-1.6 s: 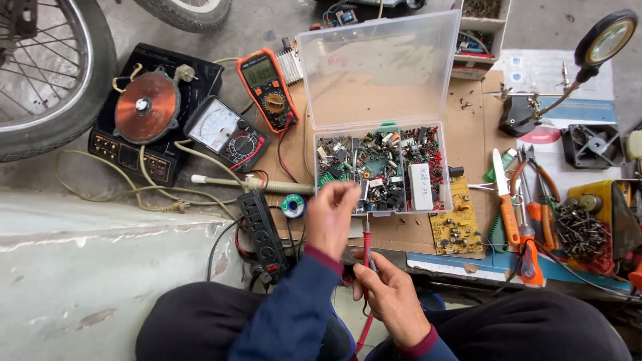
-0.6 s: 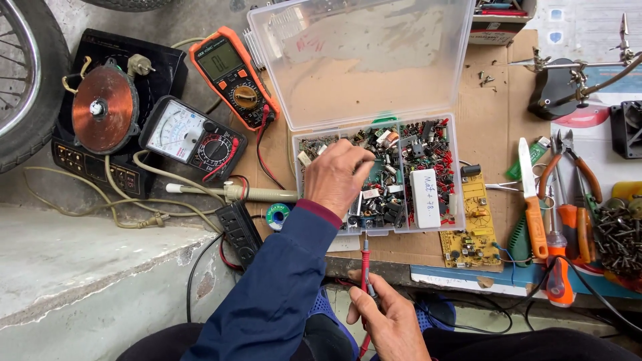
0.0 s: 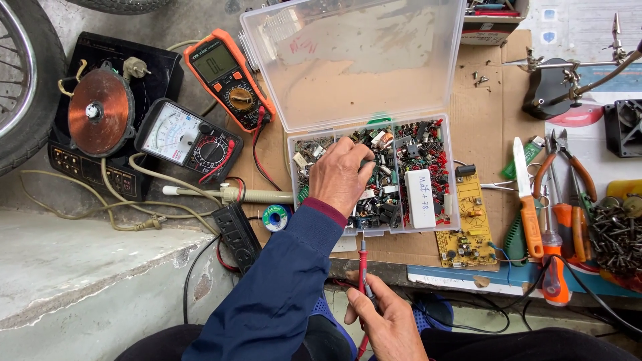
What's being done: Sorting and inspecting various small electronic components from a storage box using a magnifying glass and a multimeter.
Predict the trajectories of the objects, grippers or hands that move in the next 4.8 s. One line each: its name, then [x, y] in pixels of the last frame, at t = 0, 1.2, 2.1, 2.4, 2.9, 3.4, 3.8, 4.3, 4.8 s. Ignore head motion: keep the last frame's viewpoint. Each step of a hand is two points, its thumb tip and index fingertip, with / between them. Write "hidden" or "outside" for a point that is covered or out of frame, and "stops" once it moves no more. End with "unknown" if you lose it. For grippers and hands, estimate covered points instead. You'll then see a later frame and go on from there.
red multimeter probe: [362, 268] [368, 267] [410, 284] [386, 318] [366, 343] [357, 340] [357, 334] [355, 344] [350, 348]
black multimeter probe: [368, 291] [374, 290] [415, 310] [397, 346] outside outside [368, 355] [367, 357] [363, 359]
small resistor: hidden hidden [384, 227] [373, 274] [350, 311] [344, 306] [348, 302] [351, 316] [347, 315]
left hand: [367, 163]/[366, 160] [362, 168]/[360, 174] [363, 240]/[371, 222] [350, 287]/[356, 265] [337, 326]/[336, 306] [325, 321]/[333, 286] [342, 329]/[333, 275] [343, 341]/[336, 279] [339, 340]/[337, 287]
right hand: [354, 292]/[347, 282] [358, 291]/[350, 281] [401, 306]/[386, 282] [377, 348]/[365, 320] outside/[349, 351] outside/[340, 346] [354, 355]/[340, 337] [354, 355]/[342, 342] outside/[334, 338]

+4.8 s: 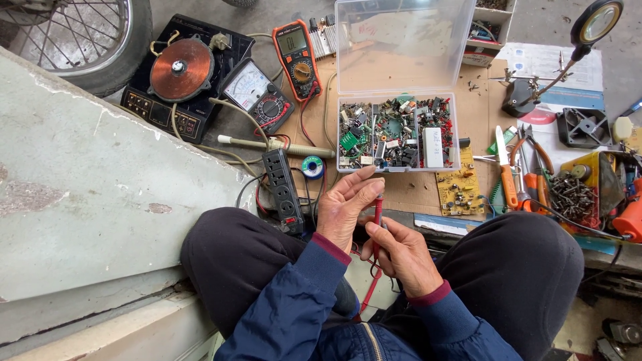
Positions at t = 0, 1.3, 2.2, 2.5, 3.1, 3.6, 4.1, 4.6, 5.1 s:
red multimeter probe: [378, 214] [357, 227] [357, 222] [355, 213] [357, 215] [362, 220] [362, 223] stops
black multimeter probe: [384, 229] hidden [387, 238] [390, 234] [393, 233] [395, 239] stops
small resistor: [381, 182] [365, 193] [367, 197] [369, 195] [372, 196] [372, 202] [373, 207] stops
left hand: [377, 190]/[372, 171] [366, 199]/[361, 182] [363, 203]/[363, 182] [365, 198]/[372, 180] [366, 196]/[377, 184] [369, 210]/[377, 190] [368, 214]/[378, 193] stops
right hand: [375, 225]/[361, 221] [395, 210]/[389, 186] [379, 213]/[374, 202] [382, 212]/[376, 204] [385, 212]/[379, 204] [393, 220]/[379, 209] [394, 223]/[383, 216] stops

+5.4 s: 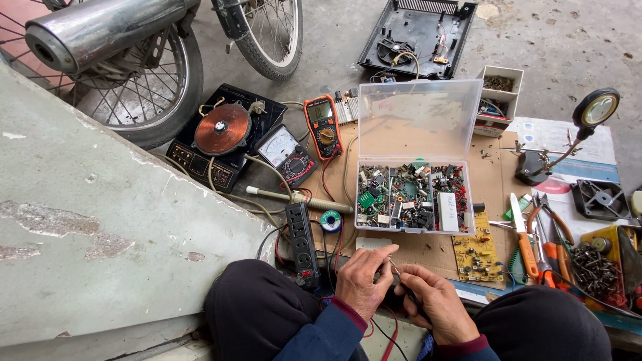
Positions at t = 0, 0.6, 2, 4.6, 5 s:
red multimeter probe: [378, 275] [377, 268] [393, 276] [401, 279] [403, 237]
black multimeter probe: [410, 295] [416, 286] [427, 271] [420, 283] [421, 279]
small resistor: [389, 261] [392, 258] [404, 256] hidden hidden
left hand: [384, 267]/[393, 246] [385, 259]/[395, 245] [378, 246]/[381, 242] [325, 131]/[324, 140] [400, 218]/[402, 211]
right hand: [408, 276]/[396, 269] [409, 261]/[401, 261] [419, 252]/[412, 257] [408, 280]/[405, 283] [411, 241]/[404, 245]

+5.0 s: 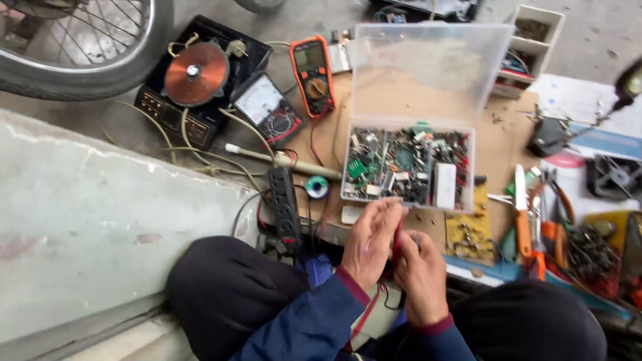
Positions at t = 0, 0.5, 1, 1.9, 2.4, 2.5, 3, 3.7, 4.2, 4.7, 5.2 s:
red multimeter probe: [398, 233] [357, 245] [367, 279] [368, 277] [367, 279] [367, 279] [365, 278] [360, 267] [369, 268] stops
black multimeter probe: [414, 274] [417, 276] [409, 274] [403, 272] [400, 270] [400, 271] [397, 272] [388, 286] stops
small resistor: hidden [379, 260] [389, 250] [384, 245] [381, 243] [381, 243] [379, 243] [374, 239] [381, 242] stops
left hand: [396, 214]/[400, 203] [362, 237]/[365, 216] [379, 254]/[382, 245] [374, 249]/[379, 243] [374, 248]/[377, 240] [374, 248]/[376, 241] [374, 248]/[374, 242] [367, 243]/[366, 238] [376, 244]/[376, 239] stops
right hand: [407, 236]/[399, 239] [405, 252]/[402, 253] [400, 250]/[397, 250] [395, 249]/[393, 248] [392, 246]/[389, 246] [391, 246]/[389, 246] [388, 246]/[386, 247] [385, 261]/[381, 246] [387, 261]/[381, 253] stops

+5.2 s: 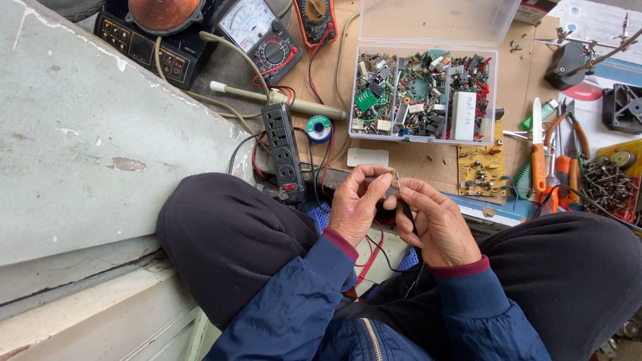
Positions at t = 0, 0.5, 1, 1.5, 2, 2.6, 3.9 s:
red multimeter probe: [381, 203] [382, 202] [379, 211] [377, 219] stops
black multimeter probe: [406, 211] [407, 210] [402, 220] [404, 225] [403, 227] stops
small resistor: [393, 173] [395, 174] [393, 182] [392, 189] stops
left hand: [388, 176]/[388, 171] [390, 179]/[389, 174] [381, 192]/[384, 185] [384, 195]/[386, 189] stops
right hand: [407, 187]/[397, 183] [407, 189]/[399, 183] [406, 203]/[395, 195] [405, 205]/[394, 199] stops

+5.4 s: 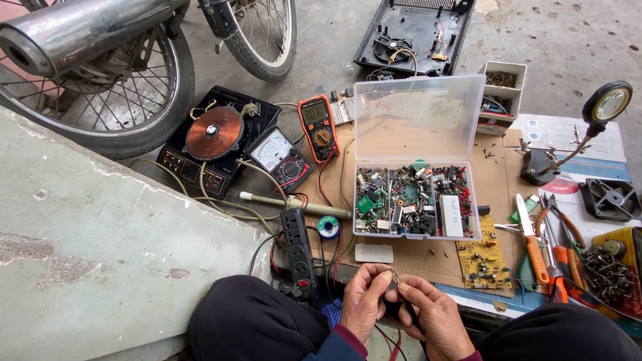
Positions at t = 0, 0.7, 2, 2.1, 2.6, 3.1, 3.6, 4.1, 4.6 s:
red multimeter probe: [384, 301] [384, 301] [383, 287] [383, 287] [384, 294] [390, 300] [390, 297] [389, 298] [379, 292]
black multimeter probe: [410, 311] [410, 311] [408, 302] [408, 302] [422, 297] [441, 273] [441, 272] [439, 281] [418, 310]
small resistor: [392, 270] [392, 270] [391, 261] [390, 261] [404, 266] [431, 254] [429, 254] hidden hidden
left hand: [386, 276]/[388, 271] [386, 276]/[387, 271] [385, 266]/[386, 263] [384, 264]/[385, 262] [386, 265]/[385, 262] [393, 269]/[394, 266] [394, 271]/[396, 268] [394, 273]/[397, 272] [377, 267]/[381, 266]
right hand: [406, 286]/[396, 280] [406, 286]/[396, 280] [402, 277]/[396, 271] [402, 277]/[396, 271] [417, 273]/[414, 267] [442, 252]/[442, 250] [443, 249]/[442, 249] [437, 260]/[438, 258] [404, 305]/[400, 297]

